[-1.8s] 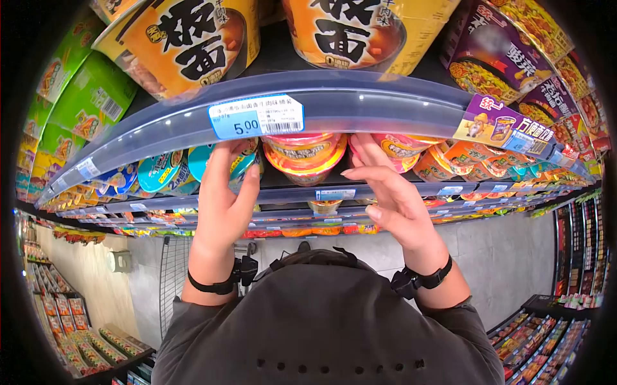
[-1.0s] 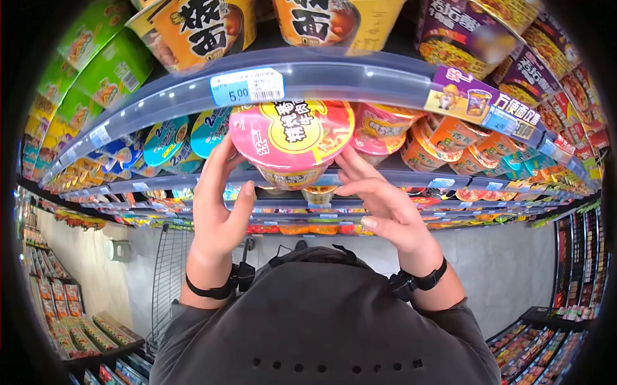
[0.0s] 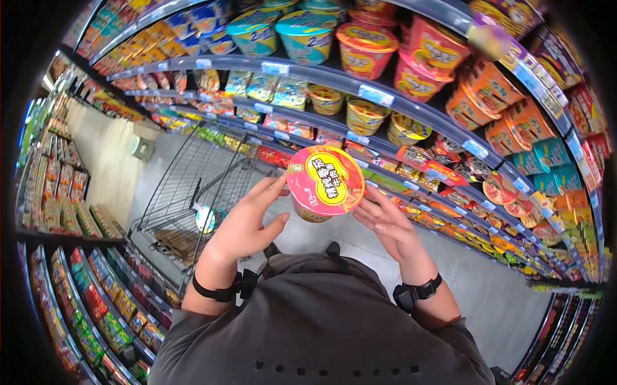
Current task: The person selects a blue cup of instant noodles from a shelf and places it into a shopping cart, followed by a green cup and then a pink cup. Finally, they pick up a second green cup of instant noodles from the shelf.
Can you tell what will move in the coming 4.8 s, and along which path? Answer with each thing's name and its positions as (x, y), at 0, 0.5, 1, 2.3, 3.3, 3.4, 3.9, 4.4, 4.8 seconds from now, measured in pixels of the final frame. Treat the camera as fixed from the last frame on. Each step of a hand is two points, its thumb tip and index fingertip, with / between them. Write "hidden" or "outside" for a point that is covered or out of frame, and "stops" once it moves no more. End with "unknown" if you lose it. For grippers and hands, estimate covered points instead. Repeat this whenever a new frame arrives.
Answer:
pink instant noodle cup: (324, 183) (202, 221) (158, 251) (185, 221) (192, 219) stops
left hand: (285, 218)/(292, 174) (180, 254)/(173, 224) (146, 276)/(139, 255) (173, 231)/(180, 231) (184, 233)/(186, 232) (179, 233)/(181, 232) (151, 258)/(150, 250) (157, 263)/(158, 256) (156, 251)/(157, 244)
right hand: (378, 226)/(366, 186) (237, 239)/(228, 212) (167, 255)/(169, 240) (179, 206)/(186, 208) (184, 205)/(191, 207) (187, 204)/(194, 204) (185, 194)/(187, 196) (225, 221)/(226, 219) (233, 216)/(233, 214)

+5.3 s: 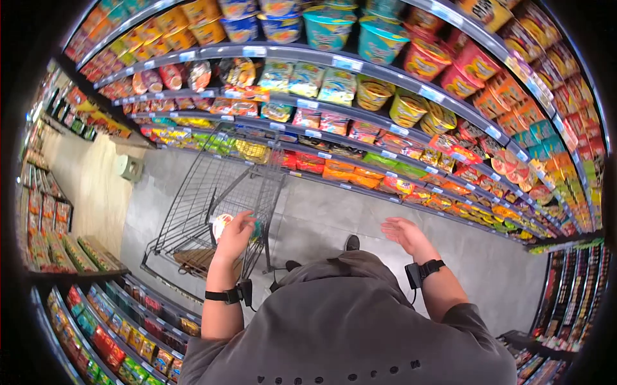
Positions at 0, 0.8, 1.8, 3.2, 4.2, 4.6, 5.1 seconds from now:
pink instant noodle cup: (426, 58) (426, 58) (426, 58) (428, 61) (388, 171) (272, 222) (201, 255)
left hand: (249, 226)/(250, 213) (374, 167)/(374, 155) (412, 71)/(417, 61) (416, 74)/(410, 50) (362, 198)/(368, 164) (252, 266)/(246, 230) (199, 297)/(187, 270)
right hand: (395, 223)/(386, 220) (473, 199)/(465, 192) (458, 102)/(452, 82) (451, 96)/(448, 86) (429, 174)/(409, 164) (311, 230)/(293, 211) (228, 265)/(217, 245)

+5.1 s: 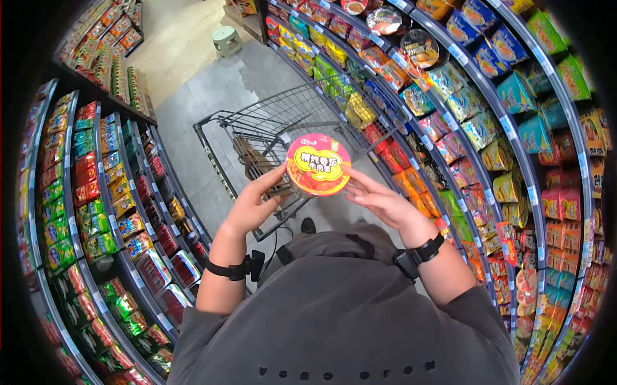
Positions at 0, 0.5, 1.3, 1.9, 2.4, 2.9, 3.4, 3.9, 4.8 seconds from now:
pink instant noodle cup: (318, 165) (327, 140) (342, 120) (346, 148) (340, 161) (336, 154) stops
left hand: (276, 202)/(286, 166) (291, 167)/(299, 134) (328, 115)/(326, 109) (342, 140)/(331, 143) (341, 153)/(324, 157) (343, 138)/(336, 143) (281, 139)/(279, 133) (271, 158)/(269, 152) (417, 144)/(416, 134)
right hand: (358, 197)/(343, 169) (366, 154)/(350, 134) (367, 102)/(356, 104) (354, 127)/(350, 129) (345, 142)/(342, 145) (341, 140)/(341, 146) (371, 128)/(365, 130) (415, 181)/(408, 180) (486, 230)/(481, 222)

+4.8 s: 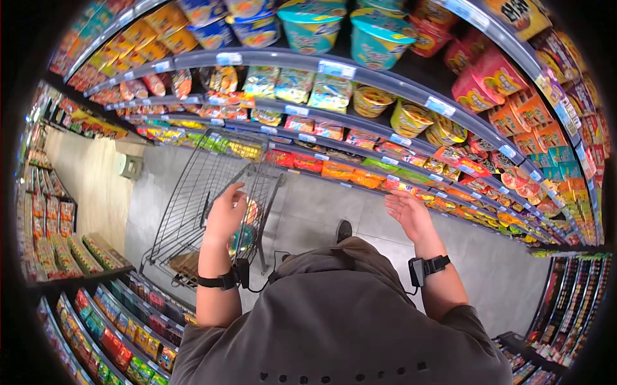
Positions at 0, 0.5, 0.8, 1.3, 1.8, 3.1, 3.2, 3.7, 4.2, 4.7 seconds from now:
teal instant noodle cup: (379, 40) (379, 40) (379, 40) (379, 40) (368, 49) (392, 109) (390, 117) (284, 184) (198, 270) (185, 271)
left hand: (244, 198)/(242, 186) (320, 152)/(316, 137) (326, 142)/(323, 125) (341, 90)/(342, 66) (348, 57)/(345, 35) (375, 146)/(372, 110) (371, 157)/(366, 118) (275, 239)/(258, 198) (205, 313)/(184, 291) (191, 310)/(171, 289)
right hand: (403, 197)/(392, 191) (452, 174)/(441, 168) (455, 158)/(443, 151) (462, 133)/(450, 128) (435, 69)/(421, 53) (458, 152)/(442, 133) (452, 159)/(435, 142) (353, 205)/(329, 194) (231, 266)/(217, 260) (200, 266)/(196, 262)

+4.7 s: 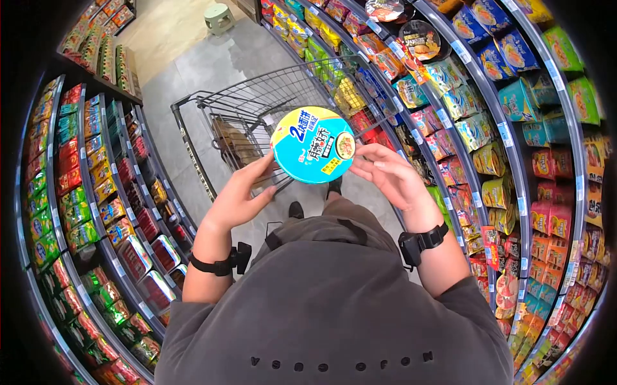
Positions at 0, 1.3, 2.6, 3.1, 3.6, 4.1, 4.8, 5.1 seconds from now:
teal instant noodle cup: (313, 145) (324, 131) stops
left hand: (273, 189)/(274, 147) (319, 125)/(308, 130) (262, 121)/(258, 112) (233, 164)/(231, 151) (270, 171)/(271, 158) (363, 170)/(366, 157) (442, 193)/(447, 183) (446, 176)/(451, 164)
right hand: (378, 162)/(357, 151) (332, 123)/(328, 128) (349, 116)/(345, 120) (381, 159)/(374, 159) (409, 205)/(402, 201) (440, 246)/(435, 238) (469, 268)/(466, 261) (482, 252)/(479, 245)

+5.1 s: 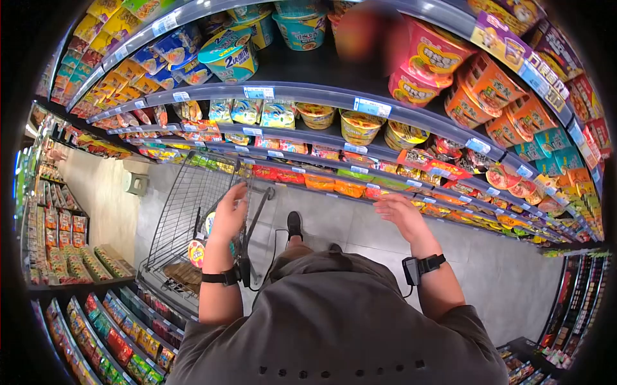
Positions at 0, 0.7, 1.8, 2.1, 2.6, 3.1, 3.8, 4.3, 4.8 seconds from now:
teal instant noodle cup: (229, 55) (229, 55) (238, 58) (241, 84) (266, 170) (239, 220) (154, 299) (162, 280) (188, 243)
left hand: (246, 200)/(244, 184) (196, 93)/(194, 75) (199, 90)/(199, 61) (211, 121)/(205, 88) (241, 216)/(232, 182) (220, 266)/(210, 237) (162, 329)/(145, 312) (162, 307)/(149, 290) (180, 261)/(177, 245)
right hand: (391, 202)/(382, 197) (286, 99)/(277, 93) (267, 66)/(269, 47) (287, 102)/(277, 76) (326, 184)/(305, 160) (290, 224)/(273, 207) (162, 300)/(157, 285) (166, 281)/(167, 267) (186, 229)/(193, 228)

